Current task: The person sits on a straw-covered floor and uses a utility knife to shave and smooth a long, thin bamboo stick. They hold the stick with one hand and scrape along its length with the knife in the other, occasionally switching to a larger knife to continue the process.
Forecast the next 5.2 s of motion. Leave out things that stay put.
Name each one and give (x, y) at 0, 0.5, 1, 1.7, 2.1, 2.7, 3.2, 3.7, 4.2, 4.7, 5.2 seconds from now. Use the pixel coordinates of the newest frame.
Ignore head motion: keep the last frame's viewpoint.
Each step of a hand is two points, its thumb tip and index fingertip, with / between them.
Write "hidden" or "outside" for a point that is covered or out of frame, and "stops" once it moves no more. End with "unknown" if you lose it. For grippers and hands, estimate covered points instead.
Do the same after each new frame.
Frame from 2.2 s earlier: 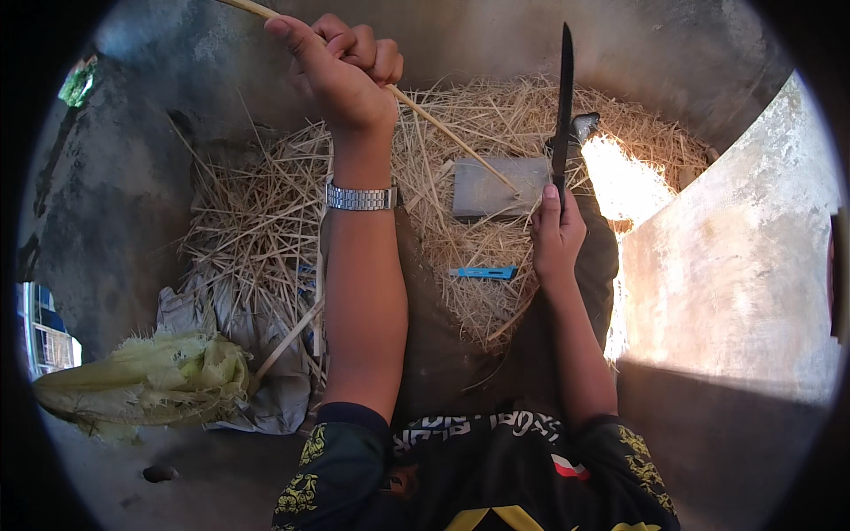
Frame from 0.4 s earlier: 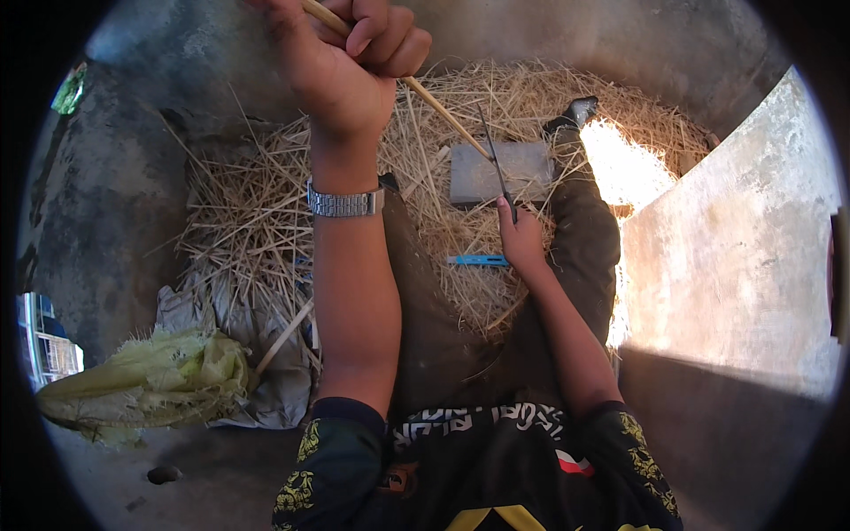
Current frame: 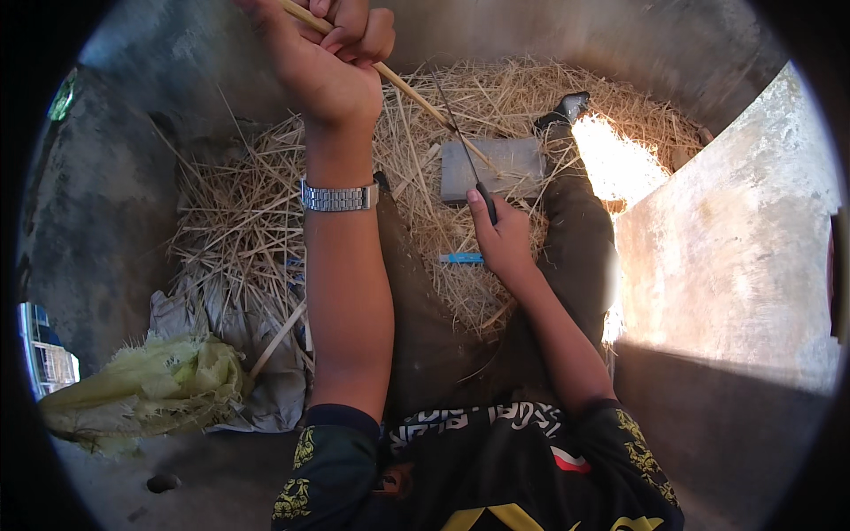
long thin bamboo stick: (390, 76) (396, 62) (419, 81) (400, 92) (394, 89) (353, 103) (372, 100) (386, 102) (373, 102) (374, 106) (354, 86)
large black knife: (466, 150) (504, 164) (513, 193) (540, 127) (501, 165) (516, 119) (544, 101) (539, 104) (529, 106) (548, 103) (525, 166)
left hand: outside/(325, 16) (227, 3)/(328, 15) outside/(338, 38) (246, 19)/(323, 49) (232, 22)/(318, 43) (203, 63)/(275, 72) (214, 51)/(288, 66) (223, 41)/(299, 56) (215, 53)/(289, 69) (223, 46)/(295, 74) (193, 73)/(274, 76)
right hand: (473, 195)/(482, 223) (503, 193)/(503, 218) (508, 210)/(510, 237) (537, 185)/(519, 208) (505, 193)/(505, 222) (519, 167)/(508, 197) (535, 169)/(525, 192) (530, 184)/(521, 201) (517, 189)/(512, 205) (545, 179)/(530, 202) (519, 194)/(518, 222)

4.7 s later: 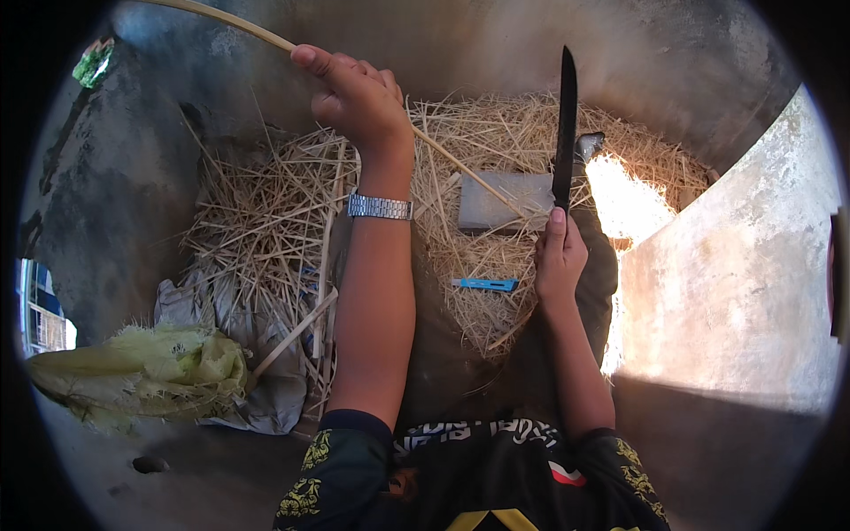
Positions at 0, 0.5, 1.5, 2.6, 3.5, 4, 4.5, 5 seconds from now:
long thin bamboo stick: (418, 133) (403, 112) (431, 142) (462, 148) (427, 116) (430, 121) (434, 110) (456, 135)
large black knife: (566, 143) (539, 200) (511, 190) (545, 175) (583, 174) (537, 187) (544, 191) (512, 220)
left hand: (291, 52)/(349, 92) (259, 72)/(330, 90) (314, 38)/(363, 79) (370, 26)/(413, 71) (311, 34)/(371, 82) (294, 44)/(369, 85) (298, 42)/(374, 83) (338, 25)/(400, 71)
right hand: (558, 213)/(542, 233) (532, 226)/(529, 253) (509, 241)/(517, 254) (534, 226)/(542, 240) (549, 220)/(543, 237) (530, 235)/(534, 257) (528, 237)/(530, 256) (509, 252)/(511, 267)

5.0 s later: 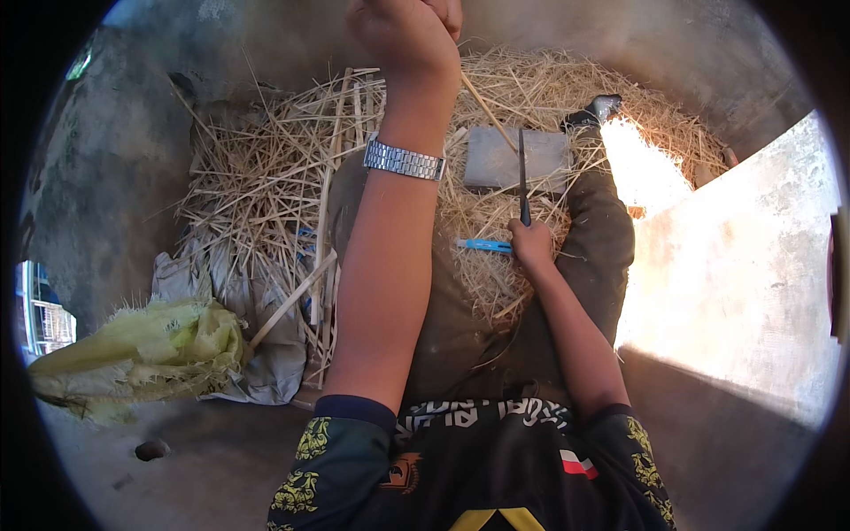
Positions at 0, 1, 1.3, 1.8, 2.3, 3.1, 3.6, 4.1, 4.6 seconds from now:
long thin bamboo stick: (466, 81) (446, 98) (460, 104) (448, 91) (440, 91) (416, 69) (415, 68) (408, 76) (425, 69)
large black knife: (522, 181) (537, 171) (540, 153) (530, 184) (533, 163) (553, 149) (603, 129) (513, 172) (525, 171)
left hand: outside/(397, 10) outside/(369, 29) outside/(384, 21) outside/(368, 25) outside/(357, 33) outside/(346, 32) outside/(342, 31) outside/(341, 33) outside/(354, 25)
right hand: (519, 215)/(521, 231) (523, 212)/(525, 231) (523, 205)/(526, 225) (519, 218)/(524, 236) (526, 207)/(528, 223) (538, 190)/(537, 211) (548, 183)/(542, 196) (521, 206)/(524, 218) (524, 203)/(533, 213)

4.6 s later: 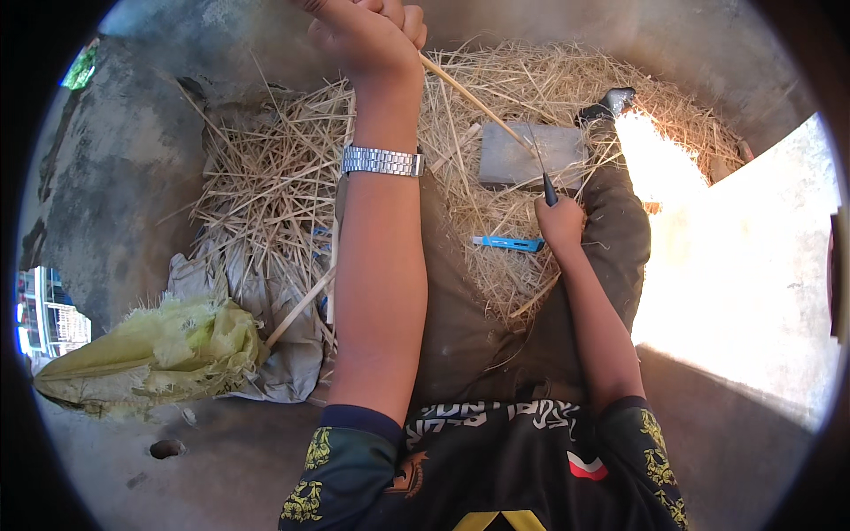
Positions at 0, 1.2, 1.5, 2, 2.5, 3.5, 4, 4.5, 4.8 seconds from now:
long thin bamboo stick: (430, 65) (441, 77) (432, 62) (405, 71) (419, 76) (428, 75) (420, 57) (429, 84) (430, 97)
large black knife: (541, 166) (551, 127) (538, 154) (538, 167) (537, 169) (538, 151) (552, 156) (523, 164) (653, 142)
left hand: outside/(354, 23) (262, 3)/(348, 34) outside/(342, 18) (254, 8)/(327, 29) outside/(336, 35) outside/(346, 30) outside/(358, 22) outside/(338, 35) outside/(341, 29)
right hand: (540, 199)/(550, 209) (545, 181)/(551, 205) (537, 196)/(534, 214) (539, 203)/(541, 219) (535, 216)/(541, 236) (545, 194)/(554, 209) (546, 196)/(554, 209) (522, 210)/(533, 225) (548, 158)/(544, 180)

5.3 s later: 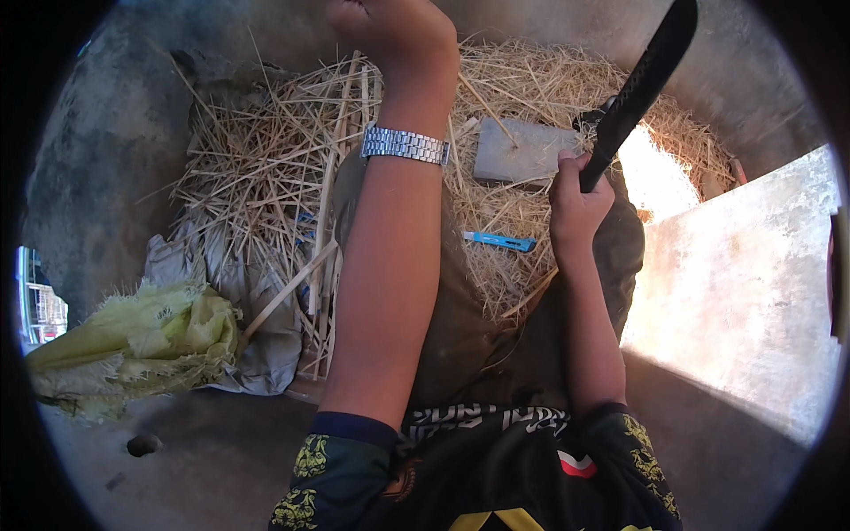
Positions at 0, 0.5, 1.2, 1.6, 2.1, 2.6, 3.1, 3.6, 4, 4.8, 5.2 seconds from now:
long thin bamboo stick: (465, 81) (464, 68) (463, 52) (447, 48) (451, 40) (464, 68) (442, 72) (459, 71) (432, 42) (445, 52) (463, 53)
large black knife: (634, 102) (634, 102) (534, 185) (653, 137) (643, 127) (621, 112) (570, 117) (540, 185) (619, 150) (523, 176) (527, 197)
left hand: outside outside outside outside outside outside/(369, 3) outside outside/(359, 2) outside outside outside
right hand: (563, 156)/(562, 183) (562, 159)/(554, 172) (523, 213)/(530, 229) (565, 158)/(561, 182) (565, 165)/(558, 184) (559, 165)/(554, 182) (553, 165)/(556, 188) (524, 225)/(527, 234) (539, 187)/(536, 200) (524, 216)/(531, 227) (523, 223)/(526, 230)

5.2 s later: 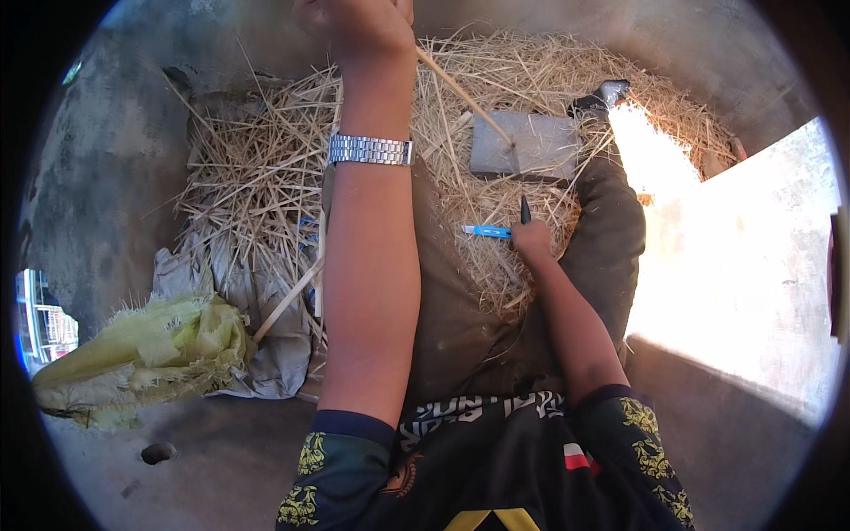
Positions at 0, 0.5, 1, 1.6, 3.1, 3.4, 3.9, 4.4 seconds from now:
long thin bamboo stick: (424, 57) (426, 68) (423, 75) (410, 55) (404, 61) (412, 71) stops
large black knife: (521, 189) (550, 145) (519, 172) (527, 184) (532, 188) (556, 148) (539, 145) (511, 122)
left hand: outside/(334, 9) outside/(331, 3) outside/(334, 4) (226, 2)/(319, 20) (216, 2)/(312, 21) outside/(318, 17) outside/(321, 9) outside
right hand: (519, 215)/(523, 222) (521, 195)/(521, 207) (520, 204)/(524, 214) (516, 214)/(518, 228) (518, 227)/(519, 238) (509, 204)/(507, 214) (497, 203)/(495, 216) (512, 182)/(517, 192)

